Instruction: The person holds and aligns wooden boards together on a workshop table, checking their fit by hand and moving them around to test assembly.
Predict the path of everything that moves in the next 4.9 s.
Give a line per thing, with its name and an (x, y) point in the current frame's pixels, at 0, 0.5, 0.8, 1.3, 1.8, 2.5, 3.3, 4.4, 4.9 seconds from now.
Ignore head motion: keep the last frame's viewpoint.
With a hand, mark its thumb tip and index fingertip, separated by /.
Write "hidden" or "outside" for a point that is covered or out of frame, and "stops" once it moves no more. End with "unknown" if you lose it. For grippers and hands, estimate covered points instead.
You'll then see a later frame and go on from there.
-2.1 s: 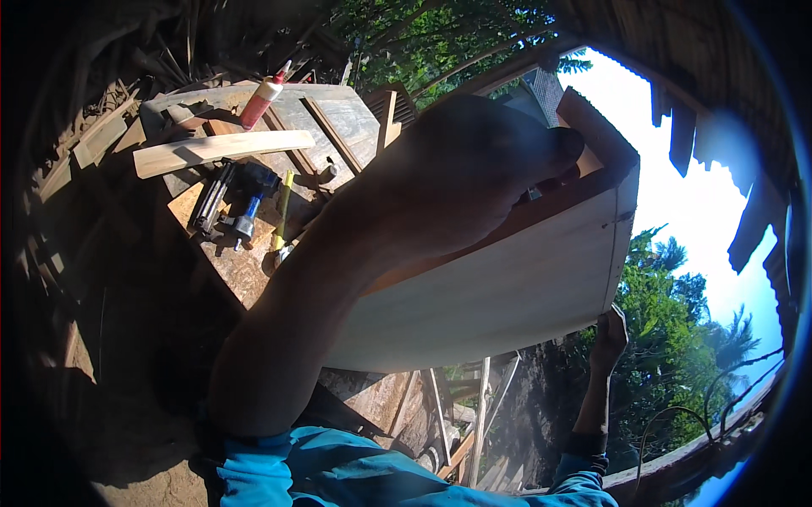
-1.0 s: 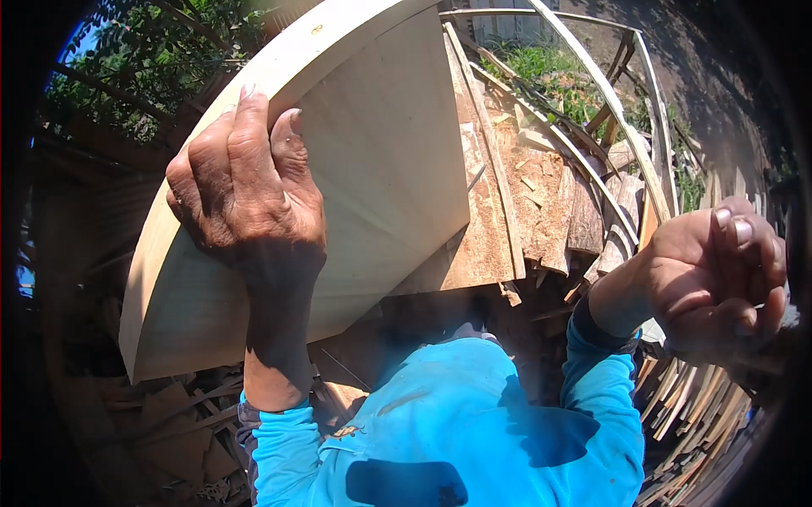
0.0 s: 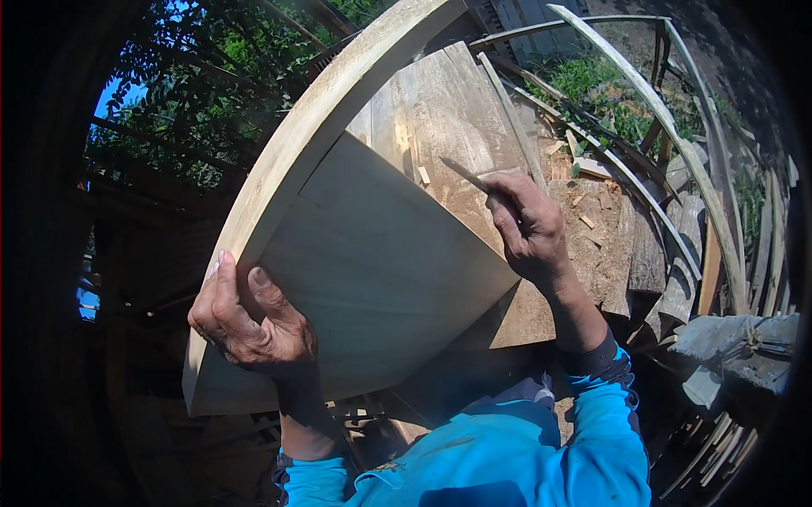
wide pale wooden panel: (374, 273) (375, 289) (379, 292) (386, 294) (407, 316) (412, 327) (379, 295) (547, 301) (562, 300)
long narrow pale plank: (282, 165) (283, 158) (284, 159) (285, 170) (250, 298) (274, 326) (154, 386) (310, 376) (305, 352)
dark pen: (477, 181) (391, 147) (400, 152) (499, 180) (408, 87) (265, 221) (180, 348) (469, 239) (446, 285)
left hand: (254, 266)/(223, 253) (256, 271)/(225, 260) (254, 270)/(224, 259) (260, 274)/(226, 261) (325, 309)/(269, 295) (335, 303)/(278, 292) (77, 323)/(102, 292) (321, 367)/(305, 368) (330, 334)/(320, 334)
right hand: (499, 207)/(491, 188) (431, 177)/(417, 154) (450, 182)/(434, 158) (455, 198)/(464, 148) (482, 63)/outside (483, 90)/(425, 77) (279, 122)/(365, 108) (481, 227)/(485, 226) (445, 289)/(443, 265)

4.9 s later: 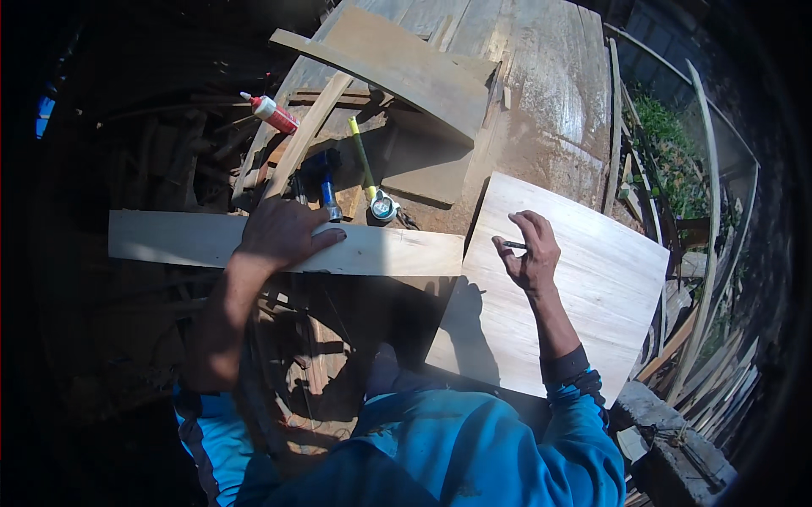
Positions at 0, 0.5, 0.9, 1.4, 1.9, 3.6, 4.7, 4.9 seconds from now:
long narrow pale plank: (289, 246) (355, 81) (390, 66) (389, 68) (386, 61) (415, 80) (388, 56) (389, 50)
dark pen: (518, 246) (500, 165) (494, 132) (555, 155) (638, 264) hidden hidden hidden
brown wooden saw sled: (403, 99) (403, 99) (403, 99) (403, 99) (403, 99) (403, 99) (403, 99) (404, 60)
left hand: (340, 234)/(317, 225) (360, 103)/(383, 72) (392, 85)/(409, 55) (384, 111)/(406, 55) (388, 100)/(412, 54) (384, 87)/(409, 48) (260, 37)/(250, 46) (291, 15)/(287, 18)
right hand: (496, 240)/(513, 215) (490, 170)/(507, 140) (497, 144)/(501, 135) (532, 162)/(549, 144) (615, 256)/(634, 222) (585, 185)/(613, 150) (410, 108)/(419, 57) (411, 105)/(420, 54)

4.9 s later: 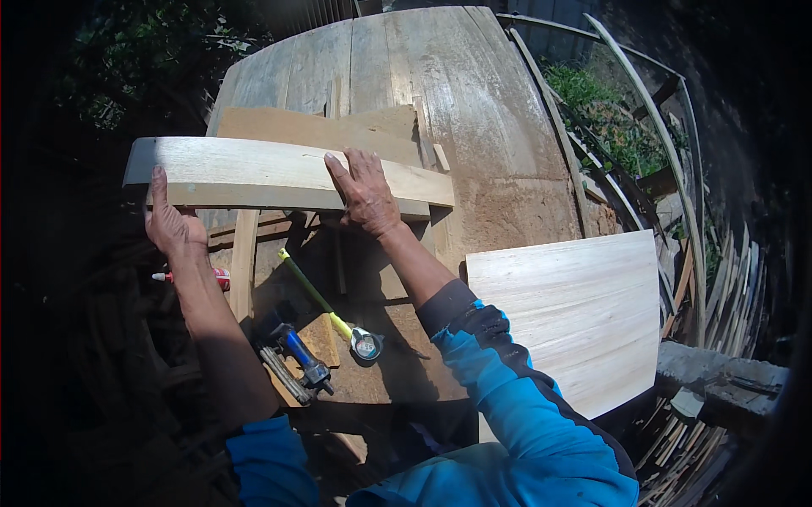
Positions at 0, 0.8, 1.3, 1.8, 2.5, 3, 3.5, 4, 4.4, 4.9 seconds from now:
long narrow pale plank: (289, 166) (299, 130) (301, 110) (284, 119) (267, 185) (268, 183) (267, 183) (273, 159) (287, 133) (296, 156)
brown wooden saw sled: (320, 196) (321, 154) (321, 134) (311, 149) (286, 221) (294, 219) (291, 219) (296, 210) stops
left hand: (157, 173)/(157, 172) (180, 124)/(173, 126) (189, 102)/(178, 104) (189, 110)/(179, 113) (176, 185)/(164, 189) (173, 185)/(167, 190) (159, 209)/(162, 202) (333, 245)/(329, 238) (324, 204)/(313, 181) (325, 203)/(315, 189)
right hand: (341, 217)/(327, 155) (337, 179)/(328, 118) (336, 151)/(329, 99) (340, 168)/(331, 110) (357, 227)/(339, 174) (354, 225)/(338, 174) (353, 225)/(338, 174) (368, 224)/(350, 171) (345, 229)/(359, 160) (341, 240)/(355, 164)

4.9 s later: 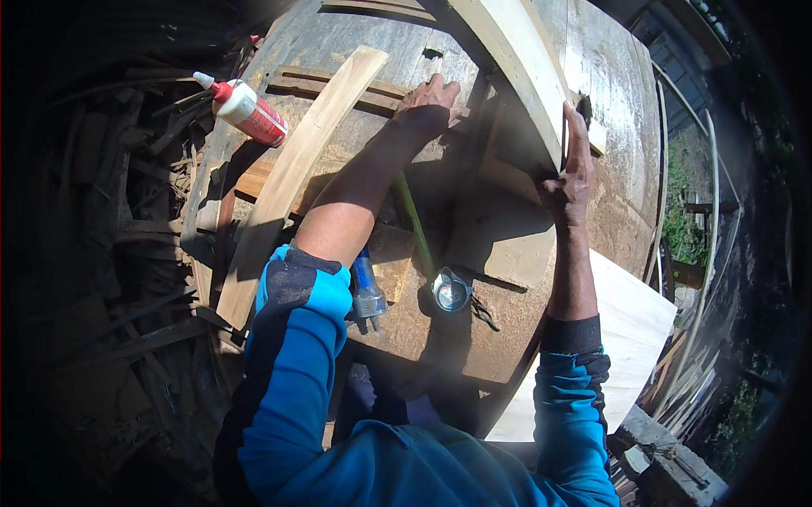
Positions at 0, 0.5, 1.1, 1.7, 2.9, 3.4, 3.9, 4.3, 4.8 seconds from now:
long narrow pale plank: (523, 51) (512, 53) (476, 44) (470, 40) (470, 41) (474, 34) (478, 29) (499, 17) (468, 21)
left hand: (459, 113)/(454, 92) (457, 109)/(450, 88) (456, 91)/(449, 72) (455, 90)/(443, 67) (429, 169)/(428, 157) (432, 73)/(426, 68) (453, 171)/(452, 150) (485, 177)/(463, 144) (477, 148)/(475, 136)
right hand: (526, 169)/(569, 106) (534, 145)/(566, 101) (518, 157)/(553, 100) (514, 162)/(554, 100) (521, 156)/(554, 100) unknown

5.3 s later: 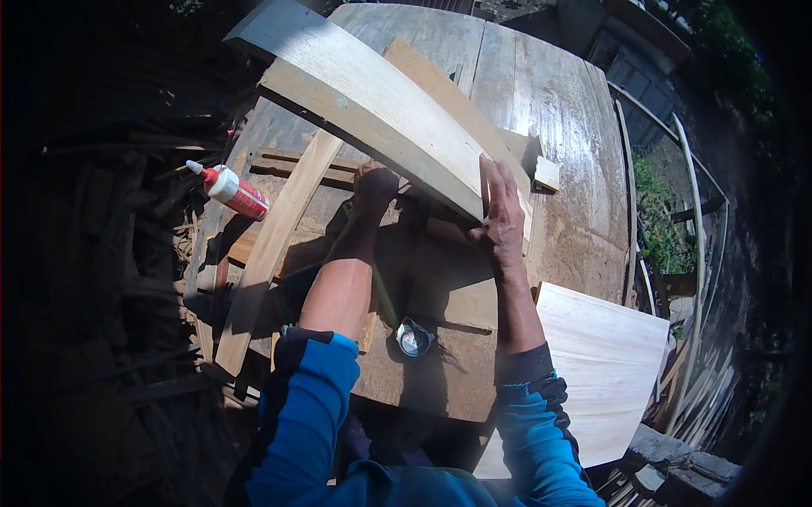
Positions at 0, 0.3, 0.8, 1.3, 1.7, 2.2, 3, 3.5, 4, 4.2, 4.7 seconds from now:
long narrow pale plank: (391, 96) (390, 98) (393, 114) (402, 133) (404, 128) (418, 129) (428, 137) stops
brown wooden saw sled: (396, 146) (396, 146) (396, 146) (396, 146) (396, 146) (463, 181) (463, 188) stops
left hand: (399, 168)/(391, 160) (404, 166)/(399, 156) (412, 158)/(404, 144) (404, 152)/(390, 137) (345, 124)/(338, 117) (250, 51)/(262, 53) (293, 58)/(291, 66) (301, 63)/(299, 68) (304, 63)/(302, 70) (303, 60)/(300, 68) (301, 54)/(297, 70)
right hand: (469, 207)/(487, 157) (473, 206)/(487, 157) (464, 214)/(481, 156) (449, 222)/(476, 155) (444, 220)/(475, 148) (435, 208)/(469, 139) (443, 212)/(475, 150) stops

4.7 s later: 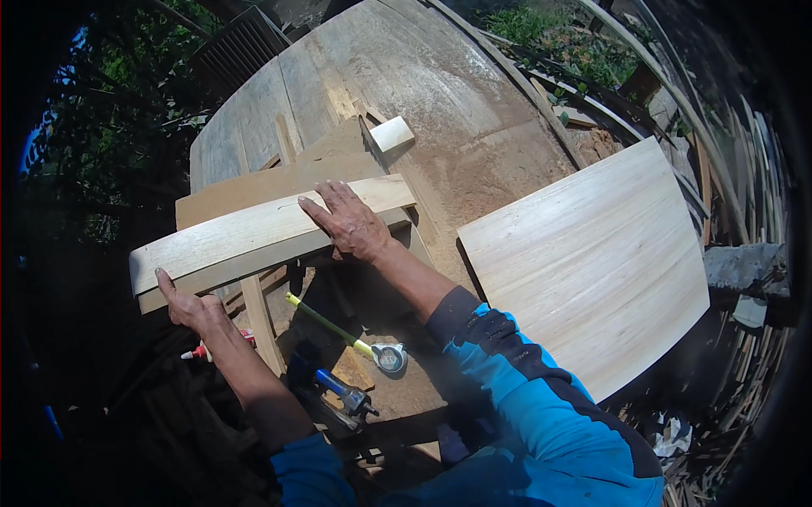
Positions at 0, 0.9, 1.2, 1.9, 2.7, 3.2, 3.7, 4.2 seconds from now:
long narrow pale plank: (266, 223) (262, 207) (258, 203) (260, 201) (264, 199) stops
brown wooden saw sled: (297, 245) (287, 228) (283, 224) (285, 222) (290, 218) stops
left hand: (159, 265)/(172, 265) (160, 246)/(173, 247) (162, 240)/(174, 244) (161, 237)/(171, 260) (157, 239)/(170, 244) (158, 237)/(170, 244) (157, 238)/(168, 242) (152, 239)/(163, 241)
right hand: (334, 247)/(302, 196) (329, 223)/(298, 180) (331, 220)/(299, 175) (328, 217)/(297, 174) (321, 215)/(294, 174) (321, 212)/(294, 173) (318, 207)/(294, 173) (311, 212)/(288, 174)

